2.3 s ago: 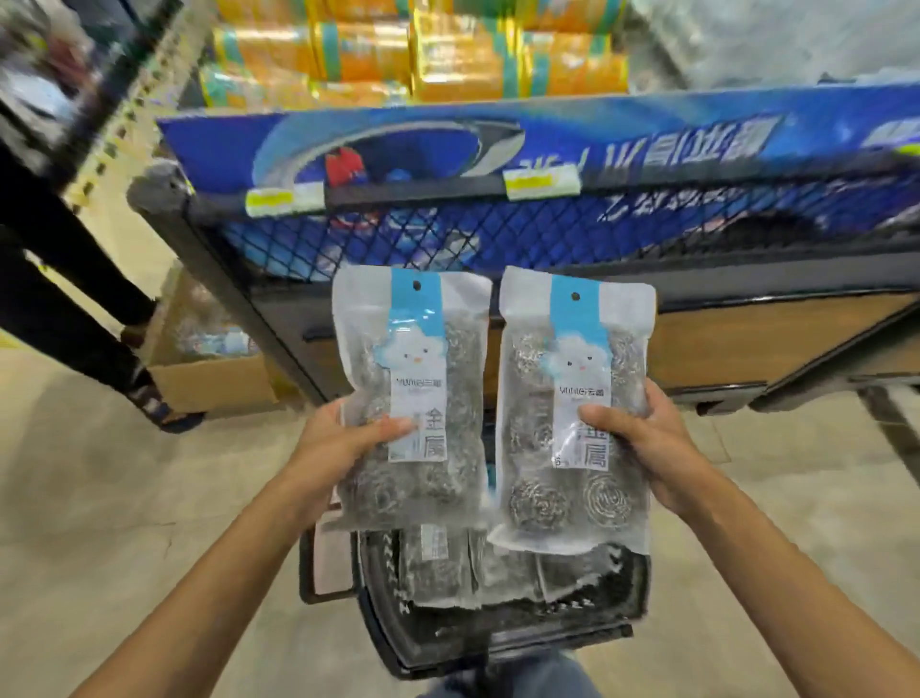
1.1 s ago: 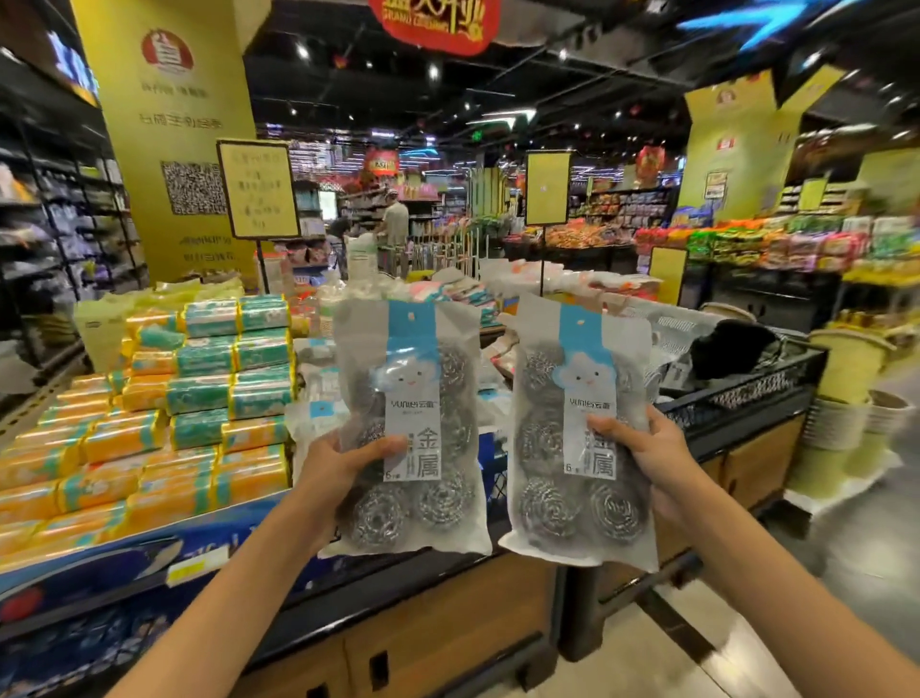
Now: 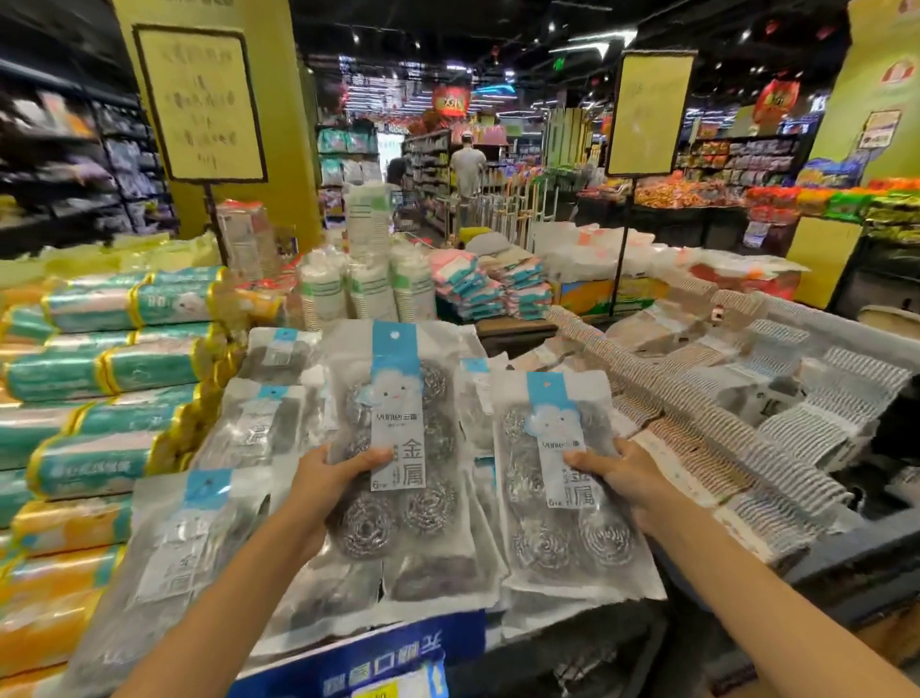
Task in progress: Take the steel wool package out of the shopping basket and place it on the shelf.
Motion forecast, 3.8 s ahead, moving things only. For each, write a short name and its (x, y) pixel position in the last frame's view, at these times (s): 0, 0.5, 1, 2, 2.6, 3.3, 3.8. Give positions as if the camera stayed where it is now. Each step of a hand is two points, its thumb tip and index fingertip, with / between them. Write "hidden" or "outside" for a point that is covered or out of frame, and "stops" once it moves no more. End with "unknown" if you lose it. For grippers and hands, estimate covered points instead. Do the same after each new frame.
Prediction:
steel wool package with blue label: (395, 439) (412, 437) (403, 429) (289, 336) (280, 347) stops
steel wool package with blue label: (561, 482) (535, 507) (535, 510) hidden hidden hidden hidden
left hand: (392, 454)/(386, 444) (413, 451)/(406, 446) (407, 438)/(394, 436) (284, 323)/(277, 325) (277, 337)/(260, 335) (285, 357)/(259, 323) (103, 608)/outside
right hand: (563, 462)/(580, 446) (527, 492)/(537, 482) (512, 471)/(538, 429) (341, 357)/(352, 332) (341, 358)/(350, 339) (314, 352)/(322, 322) (124, 576)/(115, 516)

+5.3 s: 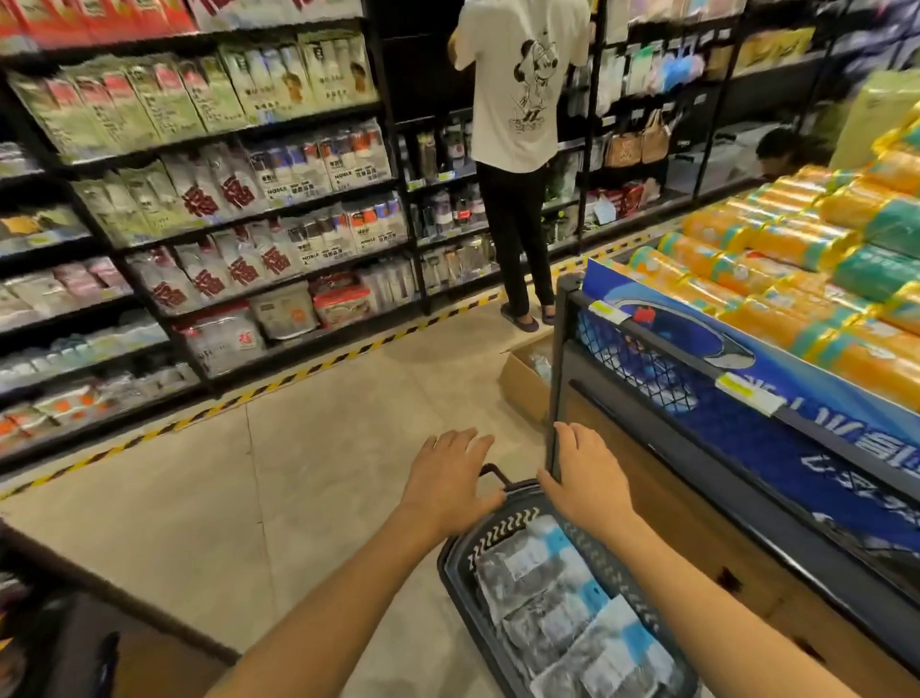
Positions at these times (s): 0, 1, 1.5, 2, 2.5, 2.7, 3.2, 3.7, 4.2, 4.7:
steel wool package with blue label: (523, 564) (523, 564) (526, 558) (520, 555) (535, 508) (547, 461) (610, 364) outside outside outside
steel wool package with blue label: (604, 662) (604, 662) (604, 670) (588, 658) (599, 607) (618, 571) (745, 518) hidden hidden outside
left hand: (506, 484)/(494, 424) (551, 532)/(559, 499) (524, 566)/(514, 527) (524, 567)/(512, 556) (533, 521)/(533, 509) (541, 473)/(547, 464) (602, 383)/(621, 368) outside outside outside
right hand: (533, 461)/(555, 422) (596, 602)/(631, 601) (601, 658)/(642, 688) (583, 650)/(594, 669) (595, 595)/(609, 613) (611, 564)/(624, 585) (746, 512)/(788, 530) unknown

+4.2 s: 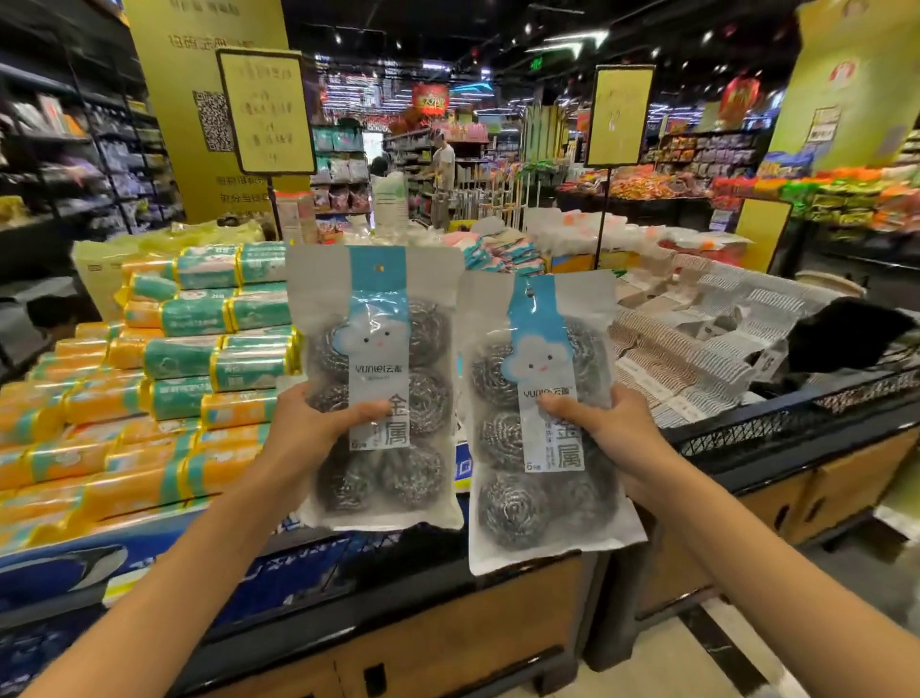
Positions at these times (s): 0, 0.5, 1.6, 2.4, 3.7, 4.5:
steel wool package with blue label: (378, 389) (384, 269) (386, 290) (387, 297) (387, 297) hidden
steel wool package with blue label: (543, 417) (477, 294) (436, 298) (431, 298) (431, 298) hidden
left hand: (391, 408)/(377, 377) (392, 284)/(380, 273) (391, 287)/(381, 287) (393, 268)/(374, 256) (259, 394)/(194, 348) outside
right hand: (538, 402)/(554, 387) (476, 289)/(489, 285) (431, 285)/(444, 293) (421, 266)/(432, 257) (279, 356)/(264, 306) outside

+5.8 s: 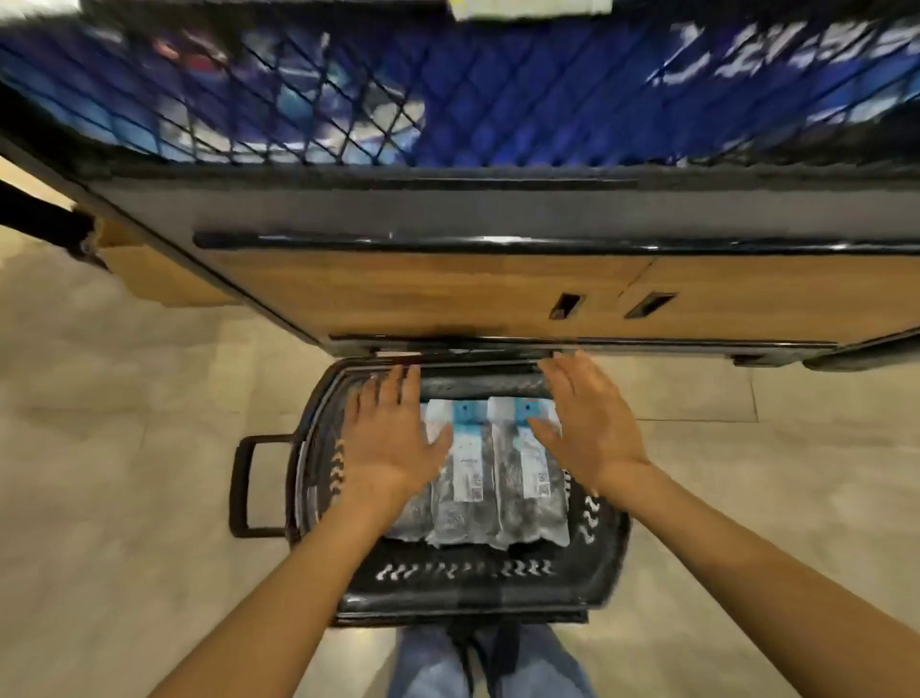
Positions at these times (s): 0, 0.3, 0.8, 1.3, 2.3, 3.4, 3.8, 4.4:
left hand: (452, 413)/(410, 358) (458, 447)/(429, 407) (468, 473)/(434, 458) (464, 487)/(437, 470) unknown
right hand: (524, 398)/(543, 352) (525, 452)/(546, 421) (521, 468)/(564, 456) (511, 483)/(534, 482) unknown

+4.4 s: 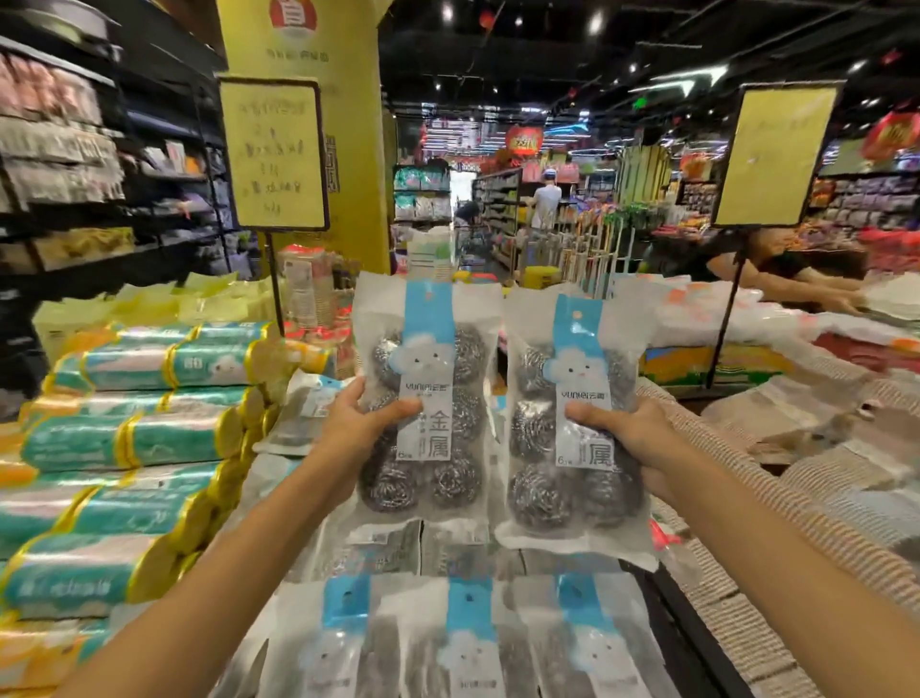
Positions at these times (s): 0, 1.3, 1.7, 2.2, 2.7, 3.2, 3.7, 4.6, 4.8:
steel wool package with blue label: (424, 403) (407, 398) (339, 451) (269, 492) (271, 498) (271, 503) (271, 503) hidden hidden
steel wool package with blue label: (578, 425) (519, 422) (532, 417) (532, 417) (532, 417) (532, 417) hidden hidden hidden
left hand: (424, 406)/(402, 383) (407, 401)/(389, 393) (338, 444)/(328, 432) (275, 476)/(276, 471) (277, 480)/(268, 485) (245, 473)/(217, 422) outside unknown
right hand: (562, 411)/(572, 402) (501, 391)/(529, 375) (443, 413)/(469, 375) (388, 451)/(413, 402) (380, 473)/(408, 427) (352, 479)/(382, 422) outside/(42, 635) unknown

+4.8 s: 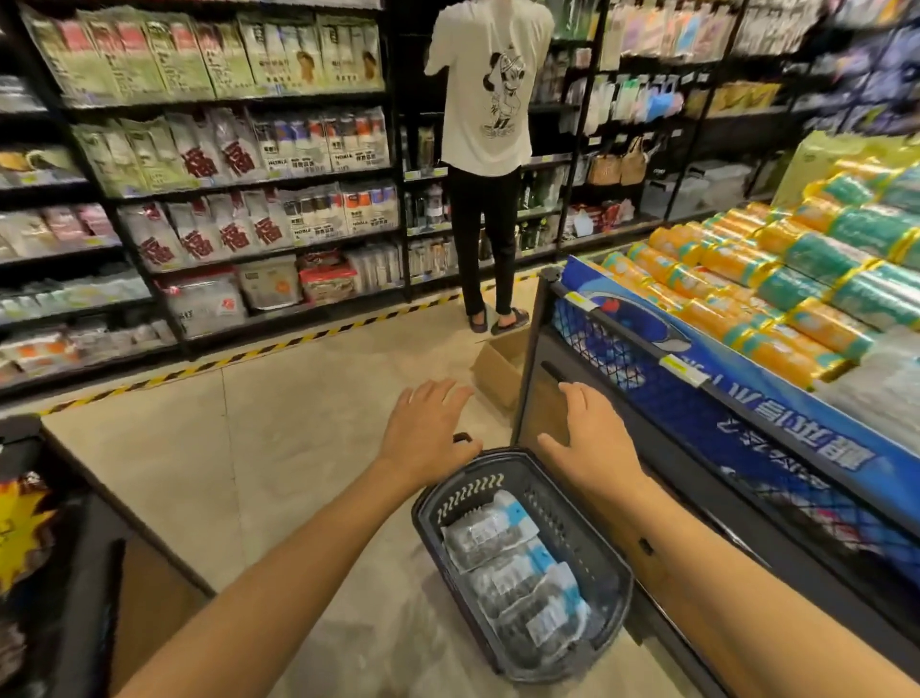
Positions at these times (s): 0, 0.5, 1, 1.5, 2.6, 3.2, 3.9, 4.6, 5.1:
steel wool package with blue label: (489, 530) (489, 530) (489, 530) (489, 530) (506, 500) (577, 396) (816, 384) outside outside
steel wool package with blue label: (543, 619) (543, 619) (543, 619) (543, 619) (548, 563) (633, 492) outside outside outside
left hand: (484, 431)/(474, 377) (524, 424)/(524, 388) (524, 477)/(523, 466) (489, 533)/(496, 501) (502, 511)/(504, 501) (572, 410)/(578, 396) (825, 405)/(827, 367) outside outside
right hand: (537, 429)/(559, 381) (551, 435)/(581, 412) (561, 525)/(592, 518) (538, 603)/(564, 612) (537, 561)/(548, 566) (613, 487)/(638, 501) outside outside outside

